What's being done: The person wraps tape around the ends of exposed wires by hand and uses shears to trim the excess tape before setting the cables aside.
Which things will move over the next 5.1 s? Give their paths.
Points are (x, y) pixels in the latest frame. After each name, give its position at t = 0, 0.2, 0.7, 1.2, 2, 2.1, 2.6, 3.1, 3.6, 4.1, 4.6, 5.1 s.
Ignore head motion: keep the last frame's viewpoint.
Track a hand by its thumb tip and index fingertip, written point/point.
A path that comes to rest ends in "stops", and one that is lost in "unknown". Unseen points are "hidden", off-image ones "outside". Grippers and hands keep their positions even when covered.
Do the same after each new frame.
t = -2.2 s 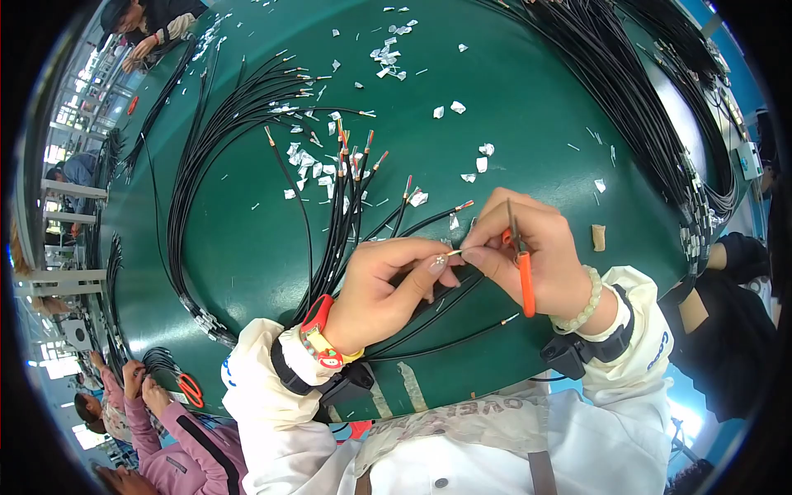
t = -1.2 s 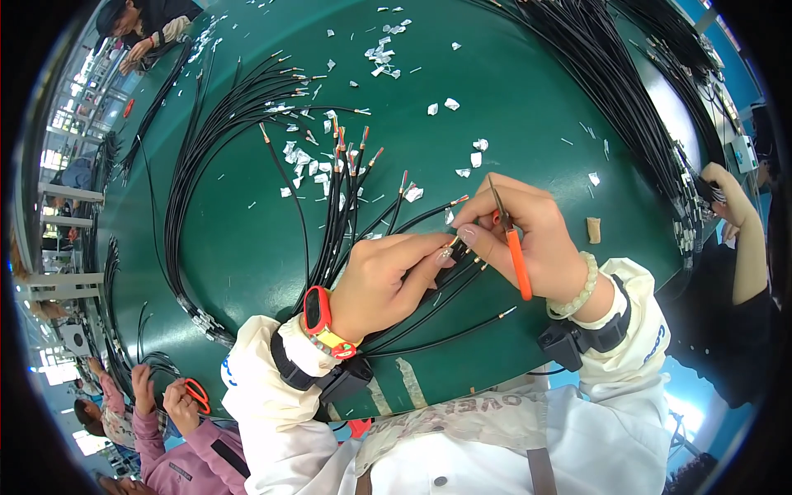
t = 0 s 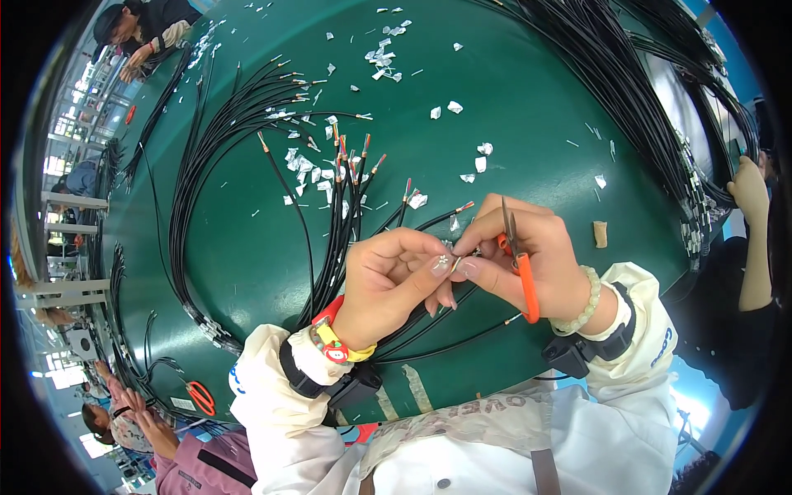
orange-handled shears: (521, 262) (522, 259) (511, 250) (490, 254) (462, 261) (459, 261) (448, 242) (448, 275) (547, 367) (579, 361) (575, 352) (527, 372)
black cable with stripped end: (450, 260) (453, 259) (441, 255) (416, 252) (400, 258) (399, 258) (389, 255) (380, 274) (464, 377) (523, 375) (522, 375) (485, 386)
left hand: (441, 261)/(449, 253) (442, 257)/(444, 251) (427, 253)/(432, 245) (402, 248)/(405, 240) (384, 258)/(391, 244) (382, 259)/(390, 245) (374, 253)/(387, 261) (371, 263)/(365, 263) (461, 371)/(450, 370) (525, 370)/(504, 365) (526, 368)/(504, 364) (476, 376)/(468, 363)
right hand: (468, 262)/(470, 253) (468, 258)/(476, 250) (464, 253)/(476, 247) (439, 250)/(438, 240) (417, 256)/(414, 250) (414, 255)/(414, 250) (407, 237)/(401, 227) (395, 277)/(398, 265) (531, 400)/(537, 361) (573, 389)/(582, 339) (568, 378)/(570, 325) (528, 405)/(530, 344)

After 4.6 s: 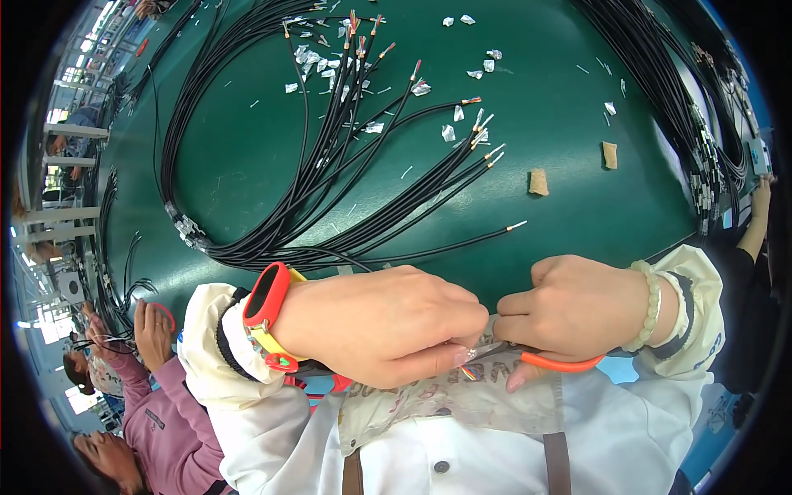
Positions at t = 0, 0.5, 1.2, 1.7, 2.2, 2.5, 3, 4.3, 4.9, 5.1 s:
orange-handled shears: (526, 356) (473, 363) (474, 350) (579, 154) (511, 155) (493, 184) (485, 202) (488, 216) (497, 231) (477, 249)
black cable with stripped end: (464, 365) (419, 364) (431, 345) (373, 133) (375, 167) stops
left hand: (465, 359)/(447, 349) (419, 354)/(412, 340) (415, 342)/(415, 322) (373, 248)/(367, 253) (404, 195)/(420, 170) (423, 257)/(442, 208) (392, 298)/(414, 231) (420, 226)/(435, 214) (412, 231)/(434, 227) (413, 235)/(436, 237)
right hand: (513, 380)/(528, 328) (468, 396)/(481, 336) (480, 382)/(494, 317) (522, 160)/(539, 118) (471, 129)/(476, 125) (458, 162)/(459, 160) (442, 180)/(444, 180) (437, 207)/(446, 198) (445, 225)/(451, 201) (435, 273)/(450, 199)

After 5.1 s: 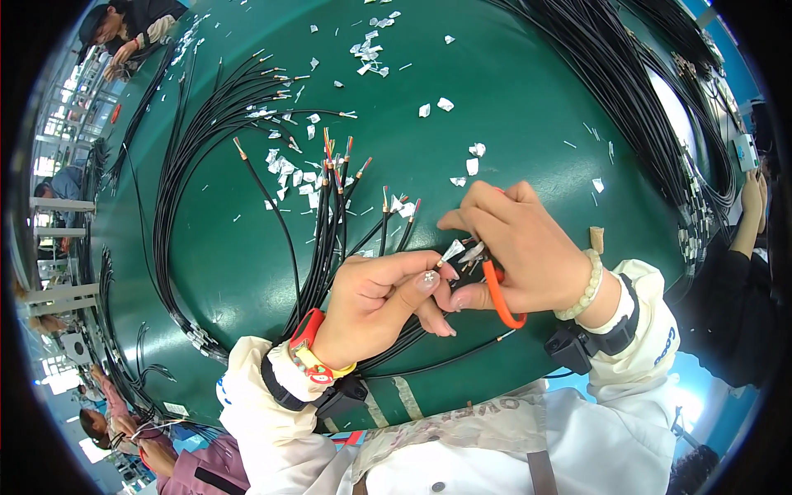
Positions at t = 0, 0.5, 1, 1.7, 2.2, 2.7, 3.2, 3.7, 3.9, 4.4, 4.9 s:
orange-handled shears: (491, 275) (481, 283) (493, 285) (516, 239) (522, 230) (511, 228) (530, 220) (514, 213) (503, 218) (507, 221) (552, 226)
black cable with stripped end: (438, 265) (438, 279) (439, 254) (454, 243) (457, 242) (446, 227) (456, 228) (448, 221) (445, 225) (453, 238) (484, 232)
left hand: (428, 273)/(450, 270) (429, 283)/(451, 277) (428, 267)/(435, 249) (448, 252)/(448, 241) (441, 248)/(449, 235) (445, 233)/(455, 236) (446, 236)/(448, 228) (442, 224)/(455, 234) (433, 225)/(449, 240) (444, 238)/(459, 256) (478, 240)/(486, 234)
right hand: (455, 305)/(457, 230) (453, 320)/(452, 243) (458, 320)/(472, 256) (469, 242)/(476, 235) (482, 242)/(479, 233) (464, 231)/(472, 224) (480, 216)/(481, 206) (469, 217)/(466, 206) (459, 221)/(460, 215) (466, 234)/(467, 226) (505, 233)/(505, 219)

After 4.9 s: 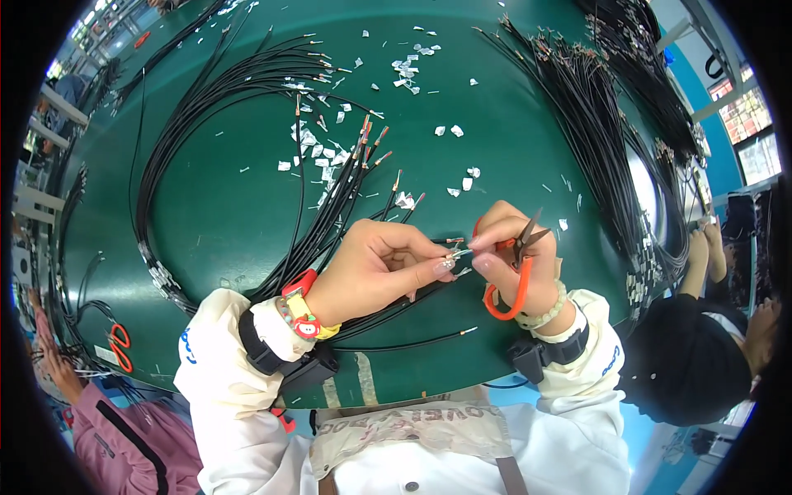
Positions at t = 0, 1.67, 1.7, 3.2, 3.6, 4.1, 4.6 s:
orange-handled shears: (515, 265) (474, 281) (478, 281) (518, 288) (516, 296) (489, 346) (466, 331)
black cable with stripped end: (450, 257) (414, 272) (418, 272) (445, 301) (457, 294) (431, 262) (430, 268)
left hand: (443, 264)/(450, 261) (410, 276)/(425, 265) (415, 278)/(431, 266) (446, 304)/(459, 246) (446, 298)/(450, 277) (429, 259)/(425, 271) (426, 275)/(422, 285)
right hand: (470, 263)/(473, 250) (431, 263)/(433, 253) (436, 262)/(438, 253) (472, 280)/(472, 276) (469, 299)/(480, 290) (505, 318)/(463, 346) (460, 306)/(444, 349)

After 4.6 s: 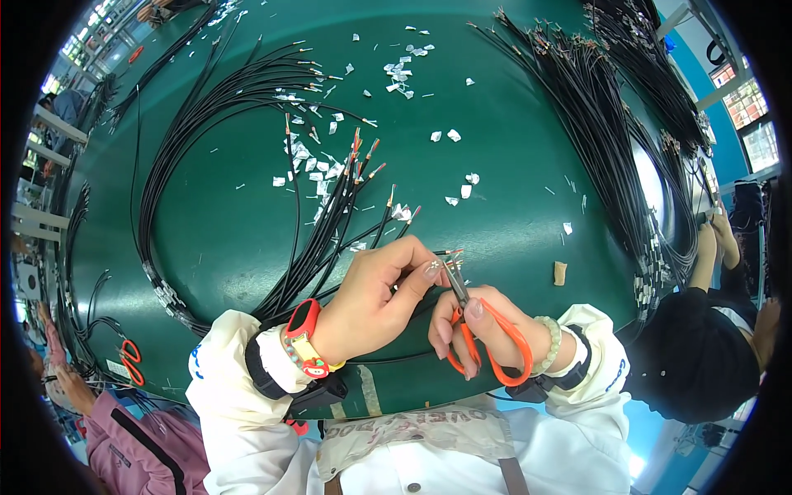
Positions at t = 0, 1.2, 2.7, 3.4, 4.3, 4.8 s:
orange-handled shears: (475, 322) (487, 307) (491, 245) (471, 272) (475, 275) (488, 259)
black cable with stripped end: hidden hidden (408, 242) (423, 268) (424, 267) (421, 256)
left hand: (433, 268)/(429, 278) (416, 264)/(413, 271) (412, 263)/(405, 255) (421, 277)/(419, 274) (423, 274)/(420, 270) (415, 270)/(415, 264)
right hand: (468, 298)/(453, 340) (506, 262)/(442, 309) (453, 232)/(461, 235) (436, 260)/(446, 259) (434, 262)/(447, 259) (441, 253)/(452, 248)

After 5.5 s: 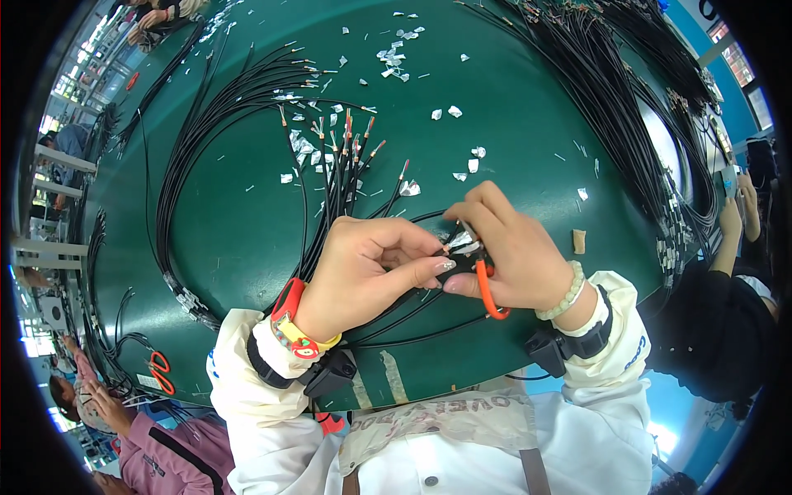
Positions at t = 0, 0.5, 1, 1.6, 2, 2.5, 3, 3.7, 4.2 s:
orange-handled shears: (481, 270) (476, 275) (511, 224) (495, 229) (513, 250) (507, 256) (477, 234) (511, 240) (517, 239)
black cable with stripped end: (443, 251) (439, 255) (420, 221) (443, 230) (462, 252) (452, 243) (427, 224) (454, 237) (457, 242)
left hand: (439, 262)/(435, 255) (429, 266)/(425, 256) (424, 237)/(416, 225) (439, 242)/(442, 246) (458, 259)/(456, 256) (447, 243)/(457, 248) (421, 225)/(430, 230) (445, 241)/(448, 232) (447, 250)/(459, 250)
right hand: (450, 284)/(455, 220) (444, 296)/(449, 231) (459, 235)/(470, 207) (452, 219)/(451, 219) (486, 250)/(482, 243) (465, 245)/(470, 239) (442, 225)/(449, 220) (471, 233)/(466, 223) (472, 240)/(474, 235)

